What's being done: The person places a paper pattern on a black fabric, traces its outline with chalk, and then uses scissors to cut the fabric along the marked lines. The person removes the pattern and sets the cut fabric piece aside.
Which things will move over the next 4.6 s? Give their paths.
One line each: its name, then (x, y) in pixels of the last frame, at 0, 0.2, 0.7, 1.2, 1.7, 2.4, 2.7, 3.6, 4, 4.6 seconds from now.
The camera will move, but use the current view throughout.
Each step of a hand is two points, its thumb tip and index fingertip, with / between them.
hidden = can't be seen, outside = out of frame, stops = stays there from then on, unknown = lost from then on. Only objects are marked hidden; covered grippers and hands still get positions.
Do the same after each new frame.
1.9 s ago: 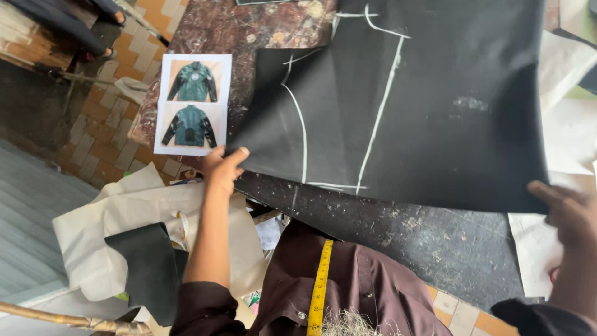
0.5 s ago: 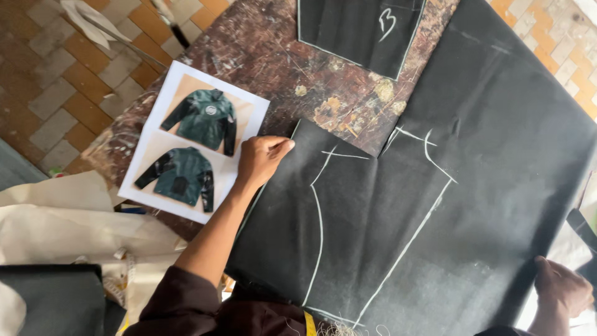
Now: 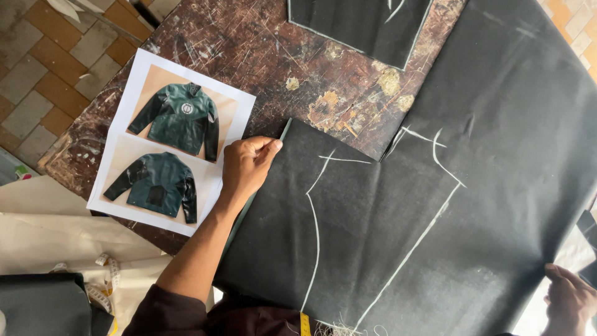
large black fabric sheet: (462, 182) (458, 183) (459, 228) stops
red-handled scissors: hidden hidden hidden outside outside (390, 334) outside (366, 298) (377, 288) (391, 279)
left hand: (279, 142)/(275, 146) (280, 140)/(277, 143) (392, 250)/(400, 234) (424, 226)/(436, 212) (400, 199)/(431, 178) (406, 211)/(425, 179) (404, 209)/(422, 176) (401, 206)/(419, 174) (402, 206)/(419, 177) (401, 201)/(418, 177)
right hand: (547, 268)/(551, 265) (542, 271)/(546, 266) (546, 263)/(560, 265) (527, 324)/(538, 325) (506, 335)/outside outside outside (351, 314)/(343, 322) (359, 297)/(348, 313) (373, 279)/(361, 298)

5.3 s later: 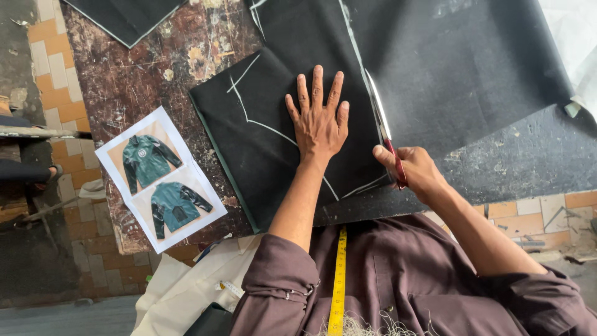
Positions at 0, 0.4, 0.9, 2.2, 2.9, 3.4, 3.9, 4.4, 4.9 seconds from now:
red-handled scissors: (386, 140) (386, 128) (385, 113) (373, 50) (370, 37) outside outside outside outside
left hand: (346, 102)/(340, 71) (348, 105)/(343, 74) (351, 103)/(341, 70) (358, 97)/(340, 69) (359, 97)/(340, 70) (365, 97)/(352, 59) (371, 101)/(359, 68) stops
right hand: (375, 150)/(390, 173) (375, 138)/(387, 161) (373, 120)/(384, 142) (360, 56)/(377, 84) (359, 48)/(378, 74) outside outside outside outside

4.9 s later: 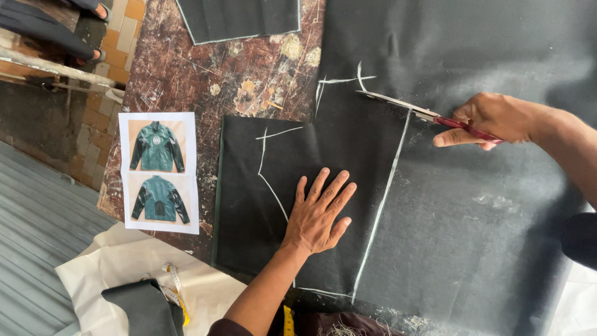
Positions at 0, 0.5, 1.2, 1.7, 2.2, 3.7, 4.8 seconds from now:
red-handled scissors: (431, 117) (410, 139) (373, 128) (412, 81) (408, 64) (446, 147) (419, 300)
left hand: (348, 218)/(353, 183) (348, 214)/(351, 179) (349, 210)/(347, 175) (349, 217)/(349, 179) (353, 216)/(354, 180) (348, 212)/(348, 179) (361, 200)/(353, 166)
right hand: (438, 143)/(473, 144) (404, 162)/(438, 175) (349, 142)/(375, 167) (417, 101)/(444, 103) (423, 94)/(458, 74) (419, 179)/(444, 186) outside/(453, 334)

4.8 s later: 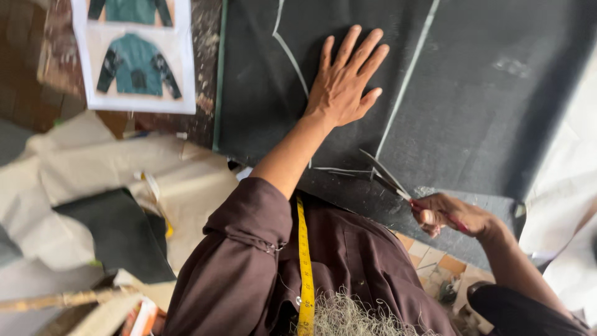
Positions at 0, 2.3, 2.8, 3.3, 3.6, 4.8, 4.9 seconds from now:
red-handled scissors: (407, 197) (371, 181) (365, 182) (413, 206) (448, 186) (450, 204) (450, 204)
right hand: (456, 223)/(427, 229) (378, 205)/(415, 204) (372, 207)/(402, 200) (404, 232)/(416, 217) (417, 220)/(430, 209) (375, 159)/(377, 157) (376, 159)/(377, 158)

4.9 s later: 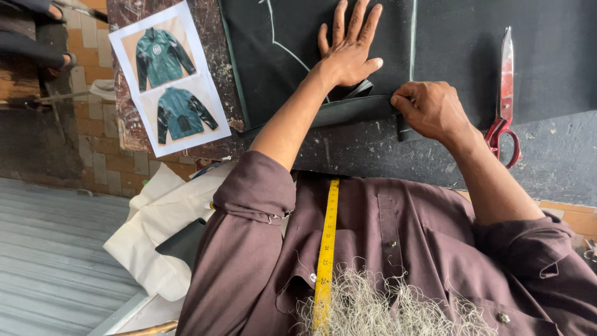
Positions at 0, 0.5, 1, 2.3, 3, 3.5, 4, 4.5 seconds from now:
red-handled scissors: (505, 107) (505, 107) (505, 107) (421, 169) (313, 184) (308, 185) (312, 182) (310, 161)
left hand: (377, 64)/(379, 5) (378, 65)/(379, 8) (380, 77)/(377, 9) (282, 86)/(260, 61) (282, 86)/(262, 60) (283, 85)/(262, 59) (283, 83)/(264, 56) (280, 82)/(265, 56)
right hand: (396, 100)/(399, 99) (397, 99)/(400, 100) (389, 124)/(394, 111) (426, 191)/(424, 191) (325, 209)/(333, 218) (322, 200)/(327, 209) (318, 196)/(323, 205) (323, 173)/(334, 194)

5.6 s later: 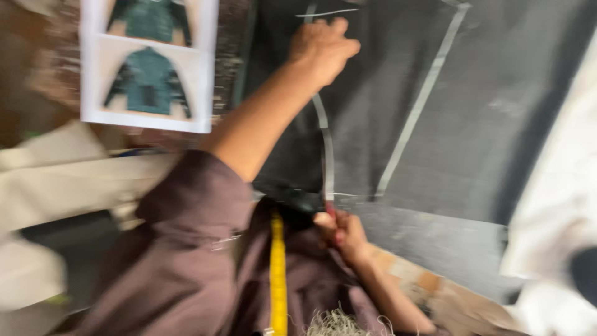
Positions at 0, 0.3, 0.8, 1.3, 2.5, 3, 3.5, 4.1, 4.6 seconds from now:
red-handled scissors: (329, 201) (330, 192) (311, 190) (315, 160) (304, 127) (558, 198) outside stops
chalk-outlined black fabric panel: hidden hidden hidden hidden (387, 107) (387, 107) (387, 107) (413, 40) (446, 79)
left hand: (328, 61)/(341, 58) (331, 60)/(342, 62) (322, 67)/(340, 73) (322, 76)/(332, 80) (324, 90)/(338, 95) (339, 103)/(367, 62) (373, 118)/(397, 78) (381, 133)/(404, 92) (361, 130)/(373, 86)
right hand: (318, 216)/(316, 221) (331, 203)/(331, 221) (325, 205)/(337, 220) (320, 197)/(332, 204) (319, 173)/(338, 183) (417, 206)/(433, 215) (357, 161)/(356, 163) (362, 126)/(370, 126) (398, 147)/(421, 131)

